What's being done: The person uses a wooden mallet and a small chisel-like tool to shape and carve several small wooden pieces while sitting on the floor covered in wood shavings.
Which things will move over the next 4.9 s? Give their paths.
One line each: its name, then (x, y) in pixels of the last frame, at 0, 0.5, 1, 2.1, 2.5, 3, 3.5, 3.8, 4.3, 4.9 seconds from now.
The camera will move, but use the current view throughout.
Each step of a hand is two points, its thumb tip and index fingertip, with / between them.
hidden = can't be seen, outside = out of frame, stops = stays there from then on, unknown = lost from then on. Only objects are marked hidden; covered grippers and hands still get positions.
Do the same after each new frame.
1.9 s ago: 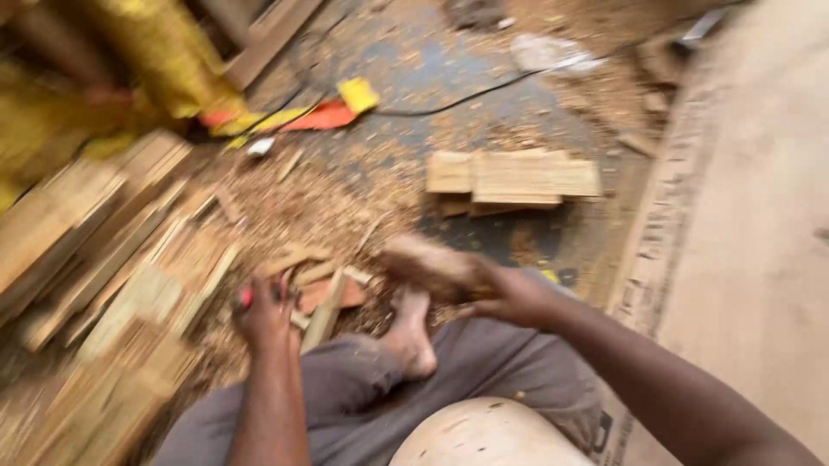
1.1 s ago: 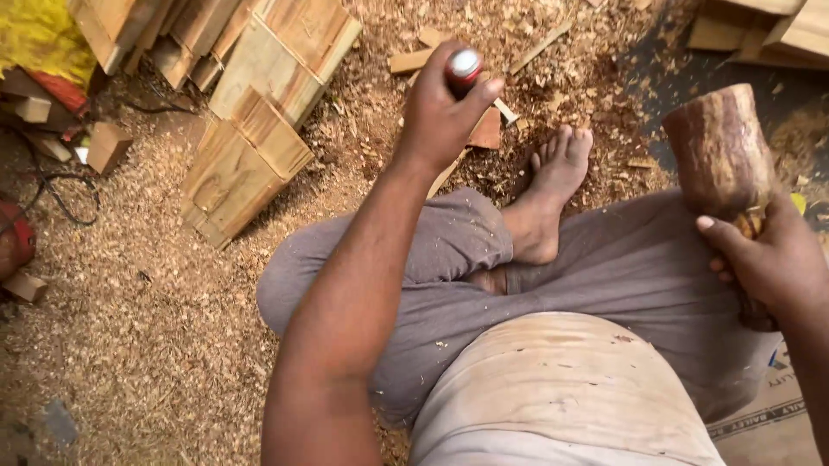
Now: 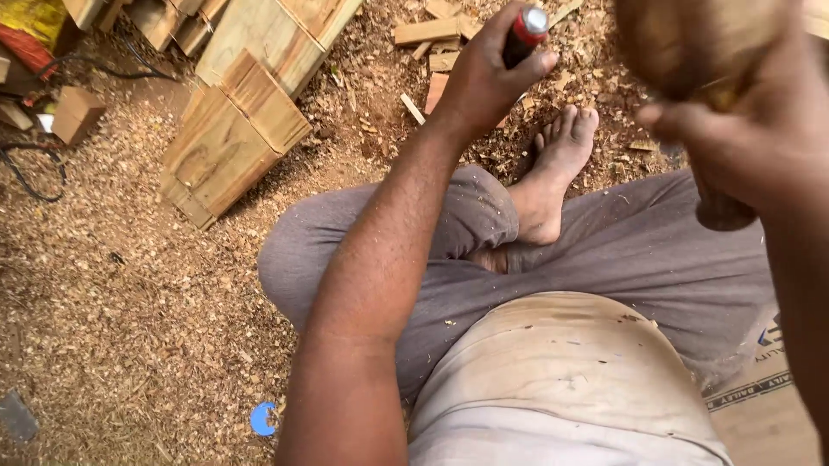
wooden mallet: (706, 65) (721, 66) (685, 64) (708, 166) (621, 103) (542, 97) (730, 161) (712, 156) (718, 158) (717, 171)
chisel with red and black handle: (525, 34) (521, 38) (515, 44) (463, 64) (460, 97) (458, 113) (456, 125) (440, 101) (429, 137) (436, 143)
notched wooden plank: (496, 142) (496, 142) (496, 142) (496, 142) (494, 132) (492, 124) (491, 118) (467, 118) (447, 109) (456, 124)
left hand: (550, 59)/(531, 5) (548, 63)/(533, 9) (539, 66)/(517, 20) (514, 64)/(489, 68) (508, 100)/(499, 92) (461, 62)/(453, 57) (467, 129)/(448, 115) (436, 119)/(425, 110) (437, 151)/(428, 83) (447, 165)/(442, 102)
right hand: (647, 104)/outside (652, 116)/(698, 69) (617, 115)/outside (682, 212)/(741, 159) (575, 180)/(658, 88) (588, 183)/(606, 109) (709, 214)/(762, 166) (697, 211)/(747, 163) (703, 214)/(750, 171) (704, 226)/(740, 194)

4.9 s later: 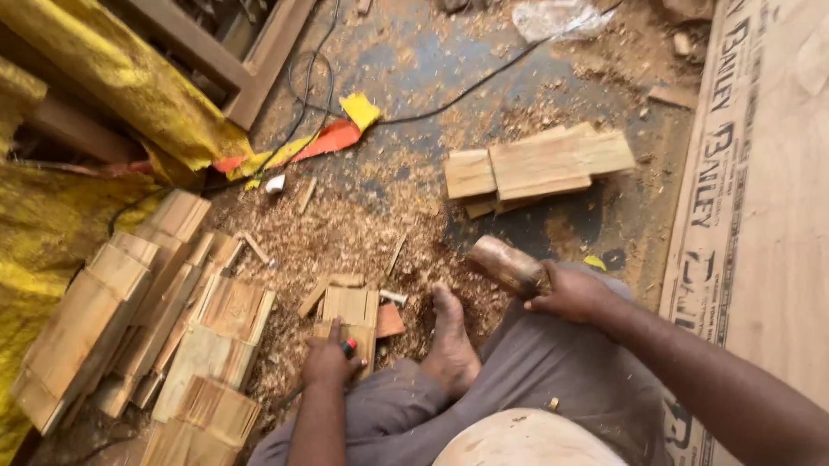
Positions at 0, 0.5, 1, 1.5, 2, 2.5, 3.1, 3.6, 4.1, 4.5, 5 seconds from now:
wooden mallet: (513, 271) (555, 263) (564, 260) (488, 266) (435, 264) (480, 284) (417, 239) (396, 241) (411, 210) (442, 260) (477, 235)
chisel with red and black handle: (347, 348) (320, 280) (327, 259) (336, 260) (337, 262) (346, 266) (349, 268) (348, 273) (368, 264) (358, 254) (370, 271)
left hand: (363, 360)/(338, 318) (332, 277)/(320, 263) (343, 263)/(333, 247) (350, 266)/(340, 251) (348, 268)/(338, 250) (360, 272)/(348, 250) (362, 275)/(348, 250) (358, 277)/(356, 262) (380, 271)/(370, 249) (369, 258)/(365, 242) (383, 278)/(374, 255)
right hand: (530, 308)/(541, 274) (568, 303)/(577, 281) (581, 305)/(575, 298) (464, 273)/(479, 236) (443, 311)/(453, 253) (451, 291)/(464, 245) (410, 276)/(419, 221) (409, 294)/(427, 230) (404, 269)/(427, 199) (448, 314)/(461, 272) (464, 268)/(476, 248)

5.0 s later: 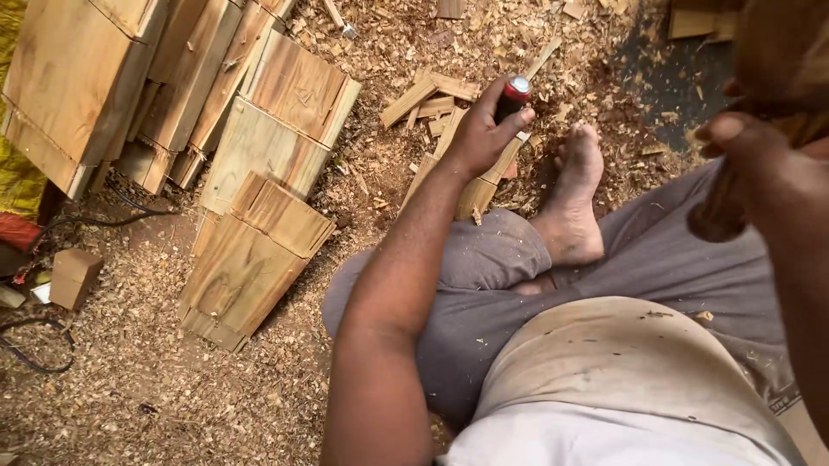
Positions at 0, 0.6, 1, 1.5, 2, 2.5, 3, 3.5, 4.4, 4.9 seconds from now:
wooden mallet: (777, 84) (729, 105) (611, 121) (636, 112) (730, 114) (671, 108) (670, 104) (573, 111) (572, 102) (563, 111)
chisel with red and black handle: (512, 98) (520, 103) (526, 108) (537, 108) (476, 73) (497, 88) (494, 91) (490, 98) (459, 77) (460, 86)
left hand: (531, 113)/(520, 75) (539, 115)/(527, 81) (548, 117)/(540, 88) (557, 127)/(545, 82) (500, 86)/(479, 46) (522, 106)/(508, 66) (519, 108)/(506, 70) (522, 106)/(505, 58) (479, 95)/(471, 63) (481, 99)/(472, 67)
right hand: (724, 134)/(744, 105) (684, 176)/(743, 105) (617, 200)/(652, 101) (633, 198)/(653, 152) (703, 157)/(707, 153) (617, 161)/(671, 89) (617, 161)/(664, 95) (595, 187)/(629, 84) (580, 158)/(604, 62) (575, 167)/(589, 56)

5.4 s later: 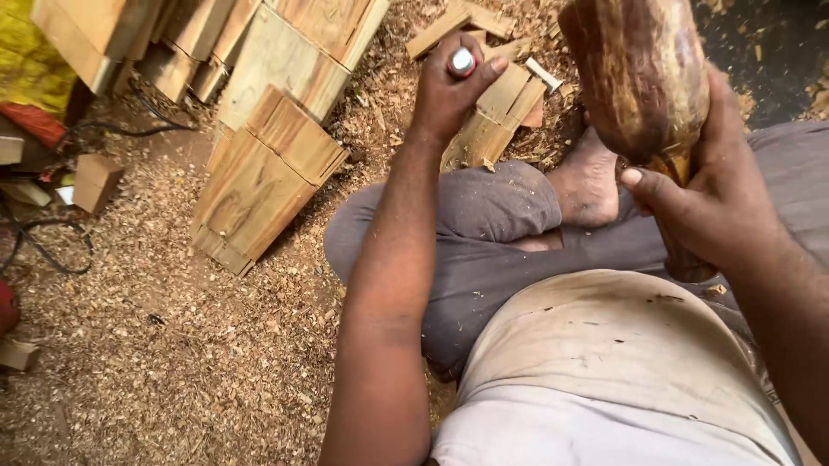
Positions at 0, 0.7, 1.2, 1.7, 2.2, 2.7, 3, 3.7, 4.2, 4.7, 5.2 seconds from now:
wooden mallet: (648, 104) (635, 67) (544, 81) (714, 4) outside (808, 5) (816, 13) (828, 31) outside (823, 28) (819, 37)
chisel with red and black handle: (461, 62) (475, 77) (533, 62) (600, 44) (762, 91) (740, 64) (750, 73) (764, 76) (770, 83) (756, 77) (756, 88)
notched wooden plank: (490, 124) (490, 124) (490, 124) (490, 124) (483, 60) (473, 24) (365, 28) (527, 47) (513, 68) (511, 39) (525, 24)
left hand: (505, 61)/(479, 68) (511, 73)/(497, 80) (496, 89)/(490, 58) (615, 26)/(621, 44) (578, 25)/outside (537, 30)/outside (443, 4)/outside outside outside/(463, 10) (500, 53)/(488, 49) (536, 17)/(500, 14)
right hand: (619, 184)/(690, 61) (618, 176)/(739, 31) (577, 154)/(605, 47) (682, 78)/(696, 12) (799, 114)/outside (783, 76)/outside (793, 79)/outside (811, 80)/outside (822, 89)/outside (806, 88)/outside (802, 96)/(826, 45)

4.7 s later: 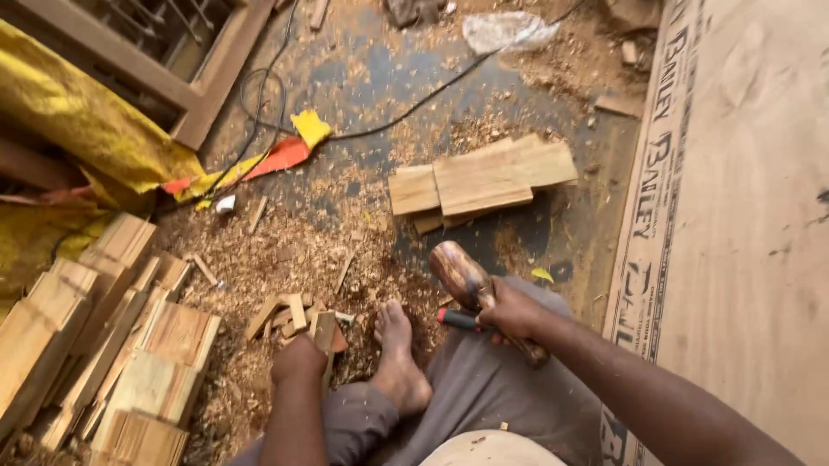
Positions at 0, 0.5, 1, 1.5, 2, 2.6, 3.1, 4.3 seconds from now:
wooden mallet: (470, 285) (471, 290) (460, 301) (462, 306) (395, 246) (325, 297) (468, 320) (382, 307)
chisel with red and black handle: (459, 318) (461, 325) (415, 323) (281, 295) (292, 296) (297, 308) (248, 376) (242, 379)
notched wooden plank: (320, 343) (315, 338) (293, 383) stops
left hand: (317, 354)/(311, 352) (321, 332)/(301, 336) (378, 294)/(386, 291) (306, 291)/(297, 283) (316, 293)/(294, 278) (322, 300)/(311, 291) (276, 357)/(265, 361) (266, 356)/(261, 377)
right hand: (481, 318)/(486, 281) (481, 324)/(483, 289) (472, 342)/(465, 303) (476, 349)/(475, 305) (374, 272)/(383, 242) (374, 328)/(350, 258) (479, 353)/(472, 304) (396, 350)/(394, 284)

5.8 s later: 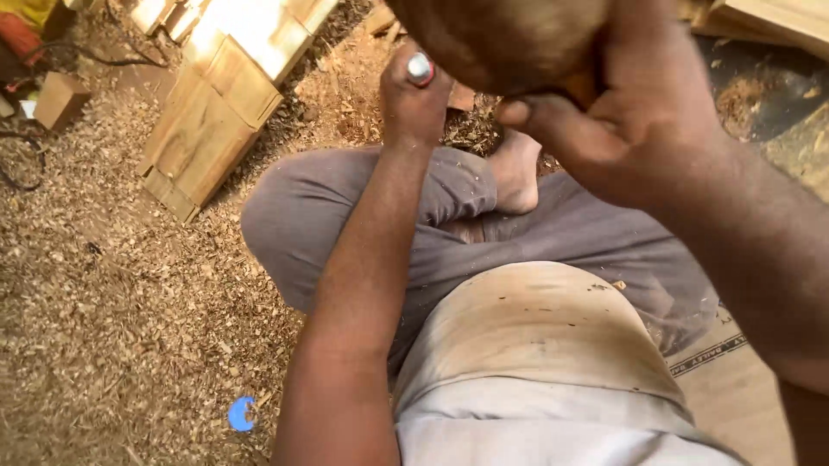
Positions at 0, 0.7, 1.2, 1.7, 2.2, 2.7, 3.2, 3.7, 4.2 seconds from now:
wooden mallet: (512, 39) (444, 70) (655, 20) (599, 127) (621, 74) (464, 55) (526, 84) (650, 92) (552, 27)
chisel with red and black handle: (418, 70) (382, 70) (357, 69) (394, 43) (413, 63) (395, 76) (380, 87) outside (464, 25)
left hand: (447, 61)/(439, 65) (409, 67)/(416, 54) (366, 28)/(361, 50) (430, 21)/(406, 10) (455, 47)/(445, 37) (427, 59)/(435, 49) (374, 47)/(382, 56) (487, 16)/outside (486, 46)/outside
right hand: (515, 109)/outside (517, 137)/(496, 19) (589, 132)/outside (590, 145)/(582, 154) (590, 127)/(610, 93) (544, 119)/outside (568, 156)/(580, 53) (622, 155)/(665, 94) (577, 96)/outside

